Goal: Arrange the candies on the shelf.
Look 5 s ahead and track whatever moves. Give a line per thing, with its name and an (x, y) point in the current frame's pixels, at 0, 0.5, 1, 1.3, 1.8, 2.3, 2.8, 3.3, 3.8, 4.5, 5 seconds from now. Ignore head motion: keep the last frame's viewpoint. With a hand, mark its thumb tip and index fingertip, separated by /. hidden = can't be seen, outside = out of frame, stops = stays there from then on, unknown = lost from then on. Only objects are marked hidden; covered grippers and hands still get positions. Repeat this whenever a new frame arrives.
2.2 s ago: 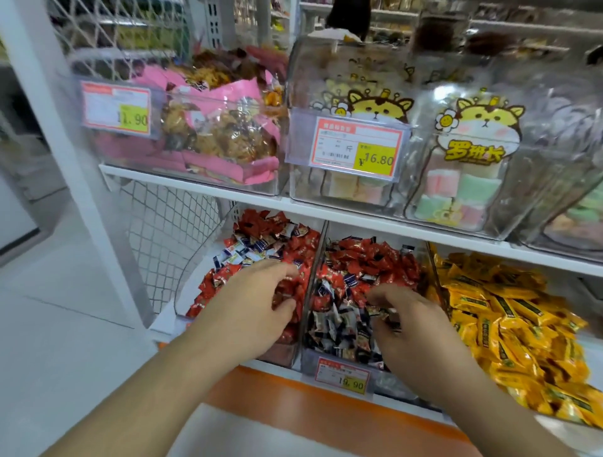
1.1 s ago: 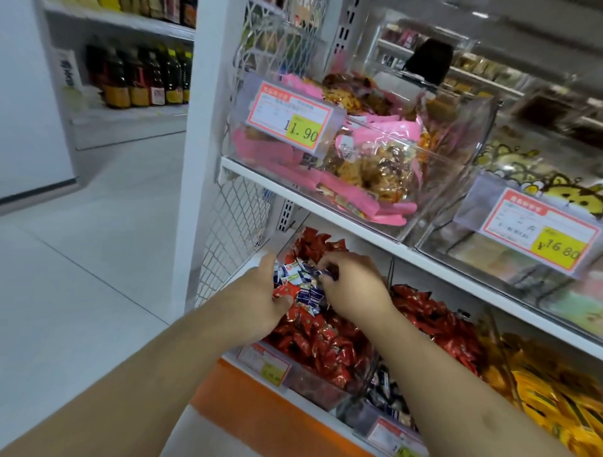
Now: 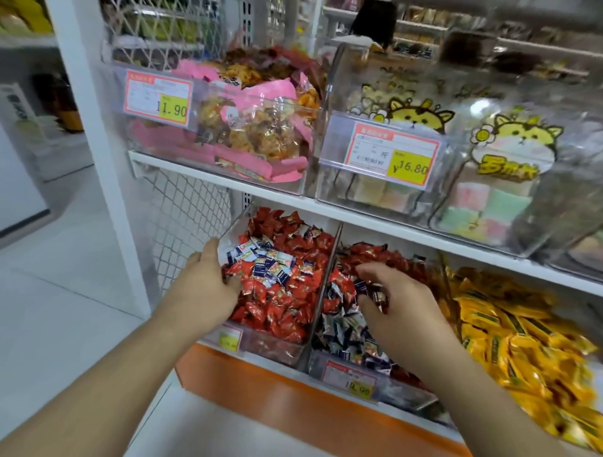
navy and white wrapped candy: hidden (273, 264) (273, 264) (284, 253) (371, 294) hidden hidden hidden hidden hidden hidden
navy and white wrapped candy: hidden hidden hidden hidden (284, 272) (282, 270) (301, 255) (345, 285) hidden hidden hidden
navy and white wrapped candy: hidden hidden hidden hidden (310, 271) (310, 271) (310, 271) (308, 270) (306, 270) (355, 276) hidden
left hand: (238, 273)/(214, 233) (237, 258)/(218, 240) (234, 256)/(216, 239) (237, 257)/(218, 241) (274, 271)/(278, 248) (289, 275)/(288, 268) (296, 259)/(297, 256) (368, 295)/(367, 276) (315, 274)/(315, 253) (367, 284)/(366, 263) (240, 257)/(228, 215)
right hand: (360, 293)/(356, 258) (270, 273)/(262, 236) (274, 266)/(268, 259) (283, 257)/(284, 248) (352, 302)/(348, 278) (362, 306)/(352, 288) (356, 301)/(350, 267) (396, 305)/(391, 284) (401, 312)/(392, 291) (393, 312)/(386, 290) (321, 285)/(317, 252)

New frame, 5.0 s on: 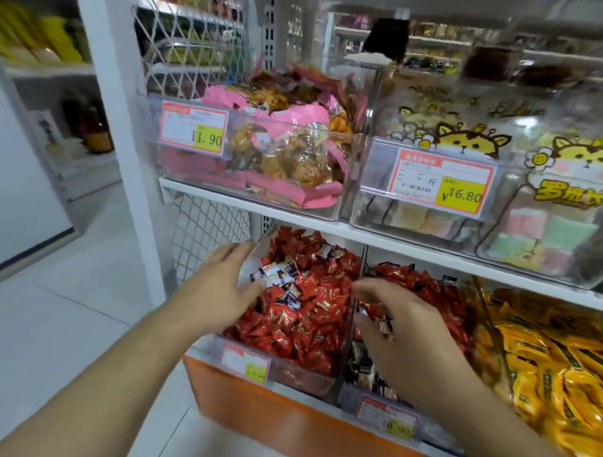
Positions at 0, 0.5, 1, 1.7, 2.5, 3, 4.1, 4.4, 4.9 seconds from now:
navy and white wrapped candy: (273, 273) (268, 272) (281, 274) (413, 312) (422, 329) hidden hidden hidden hidden
navy and white wrapped candy: hidden hidden hidden (289, 287) (303, 280) hidden hidden hidden hidden
navy and white wrapped candy: hidden hidden hidden hidden hidden hidden (368, 285) (424, 317) (413, 329)
left hand: (266, 281)/(253, 237) (268, 310)/(255, 242) (265, 310)/(251, 242) (287, 292)/(286, 255) (311, 286)/(308, 271) (368, 301)/(370, 274) (369, 287)/(362, 275) (407, 311)/(402, 301) (292, 297)/(296, 278)
right hand: (355, 314)/(349, 278) (262, 283)/(263, 258) (280, 278)/(275, 272) (404, 317)/(403, 305) (428, 329)/(419, 308) (438, 334)/(425, 312) (406, 336)/(411, 290) (419, 333)/(420, 297) (421, 337)/(416, 306)

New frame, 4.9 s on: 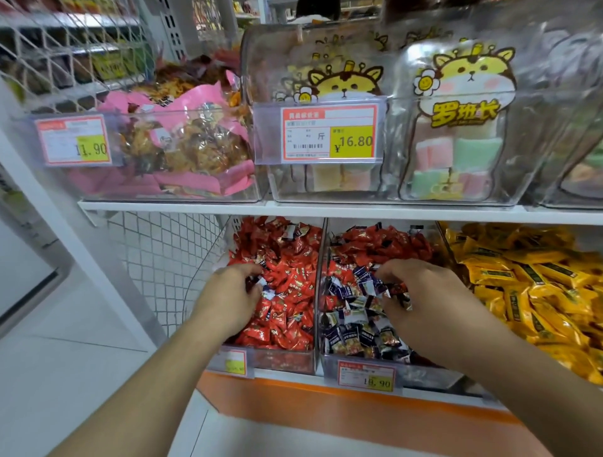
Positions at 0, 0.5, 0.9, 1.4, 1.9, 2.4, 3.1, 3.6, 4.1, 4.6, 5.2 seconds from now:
navy and white wrapped candy: (265, 288) (261, 283) (302, 264) (389, 288) hidden hidden hidden hidden hidden hidden hidden
navy and white wrapped candy: hidden hidden hidden hidden hidden (355, 286) (411, 297) (410, 297) (389, 279) hidden hidden
navy and white wrapped candy: (292, 230) (292, 230) (292, 230) (292, 230) (292, 230) (296, 230) (302, 230) (292, 230) (363, 283) hidden hidden
left hand: (261, 285)/(263, 266) (258, 277)/(265, 274) (296, 265)/(298, 252) (277, 281)/(289, 266) (260, 290)/(268, 295) (344, 278)/(346, 274) (309, 231)/(303, 223) (297, 230)/(293, 230) (374, 293)/(367, 266) (235, 281)/(223, 240) (230, 301)/(198, 242)
right hand: (383, 293)/(375, 263) (380, 296)/(370, 270) (369, 294)/(360, 250) (402, 287)/(381, 262) (396, 292)/(374, 284) (353, 299)/(349, 283) (395, 293)/(382, 275) (392, 297)/(379, 281) (402, 292)/(394, 267) (369, 303)/(356, 276) (244, 277)/(229, 269)

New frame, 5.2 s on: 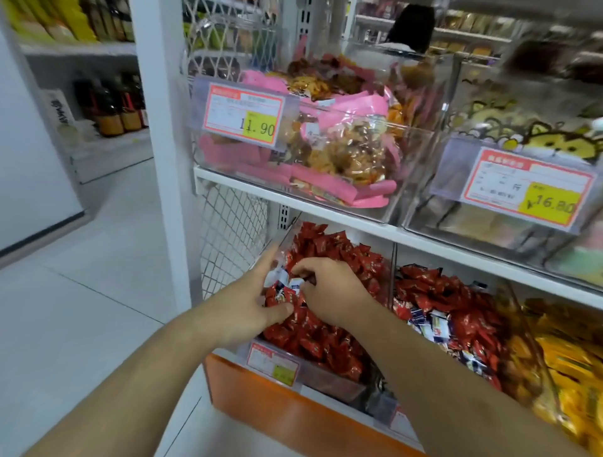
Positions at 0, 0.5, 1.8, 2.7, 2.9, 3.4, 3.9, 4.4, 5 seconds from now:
navy and white wrapped candy: (296, 285) (299, 286) (475, 348) hidden hidden hidden hidden hidden hidden
navy and white wrapped candy: hidden hidden hidden (445, 334) (464, 342) hidden hidden hidden hidden
navy and white wrapped candy: hidden hidden hidden hidden hidden (290, 297) (285, 288) (307, 286) (454, 328)
left hand: (295, 307)/(278, 237) (295, 309)/(279, 237) (321, 270)/(328, 257) (427, 329)/(437, 310) (363, 287)/(369, 271) (300, 270)/(286, 238) (281, 247)/(282, 238) (286, 251)/(282, 236) (321, 293)/(326, 276)
right hand: (306, 284)/(291, 271) (305, 290)/(297, 284) (464, 342)/(451, 320) (434, 346)/(430, 315) (454, 347)/(451, 311) (380, 331)/(365, 298) (278, 303)/(277, 273) (300, 287)/(294, 276) (450, 340)/(455, 309)

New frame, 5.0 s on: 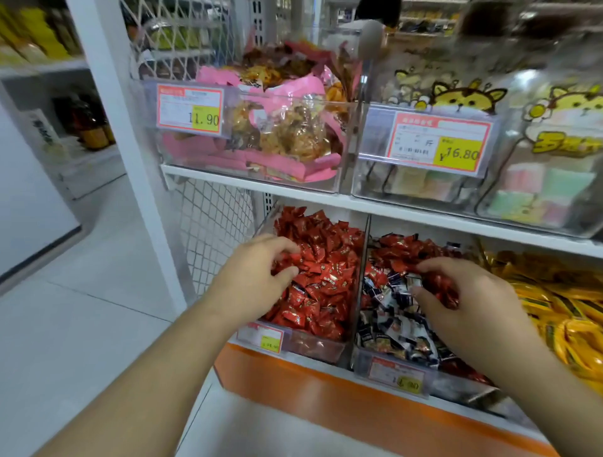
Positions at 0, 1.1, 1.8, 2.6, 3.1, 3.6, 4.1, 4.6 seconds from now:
navy and white wrapped candy: hidden (294, 275) (303, 269) (427, 286) hidden hidden hidden hidden
navy and white wrapped candy: hidden hidden hidden hidden (303, 277) (394, 287) (425, 293) hidden
left hand: (296, 267)/(299, 251) (287, 276)/(291, 279) (301, 268)/(298, 265) (321, 266)/(321, 257) (295, 277)/(300, 274) (373, 280)/(377, 274) (334, 308)/(341, 309) (326, 300)/(333, 292)
right hand: (410, 293)/(416, 265) (417, 298)/(406, 285) (412, 300)/(401, 287) (424, 296)/(420, 260) (416, 298)/(407, 271) (390, 304)/(392, 260) (425, 297)/(415, 275) (417, 303)/(406, 286)

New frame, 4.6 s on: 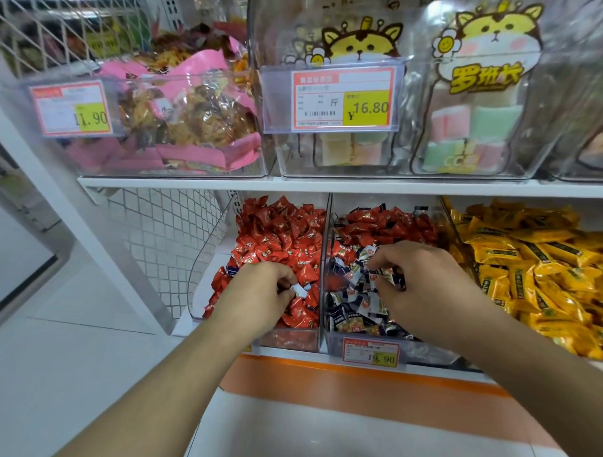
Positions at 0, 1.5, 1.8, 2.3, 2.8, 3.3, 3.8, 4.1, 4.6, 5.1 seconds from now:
navy and white wrapped candy: hidden hidden hidden (291, 290) (288, 290) (282, 282) (344, 258) (382, 259) hidden hidden
left hand: (293, 289)/(300, 279) (302, 299)/(314, 292) (293, 282)/(298, 281) (268, 270)/(271, 274) (276, 289)/(289, 271) (277, 275)/(279, 277) (331, 260)/(331, 260) (294, 279)/(301, 284) (286, 282)/(303, 271) (282, 288)/(297, 280)
right hand: (379, 276)/(367, 260) (338, 297)/(316, 255) (335, 296)/(313, 261) (336, 295)/(315, 260) (338, 294)/(315, 261) (339, 296)/(313, 262) (355, 271)/(352, 246) (381, 267)/(367, 235) (347, 288)/(326, 266) (350, 289)/(329, 267)

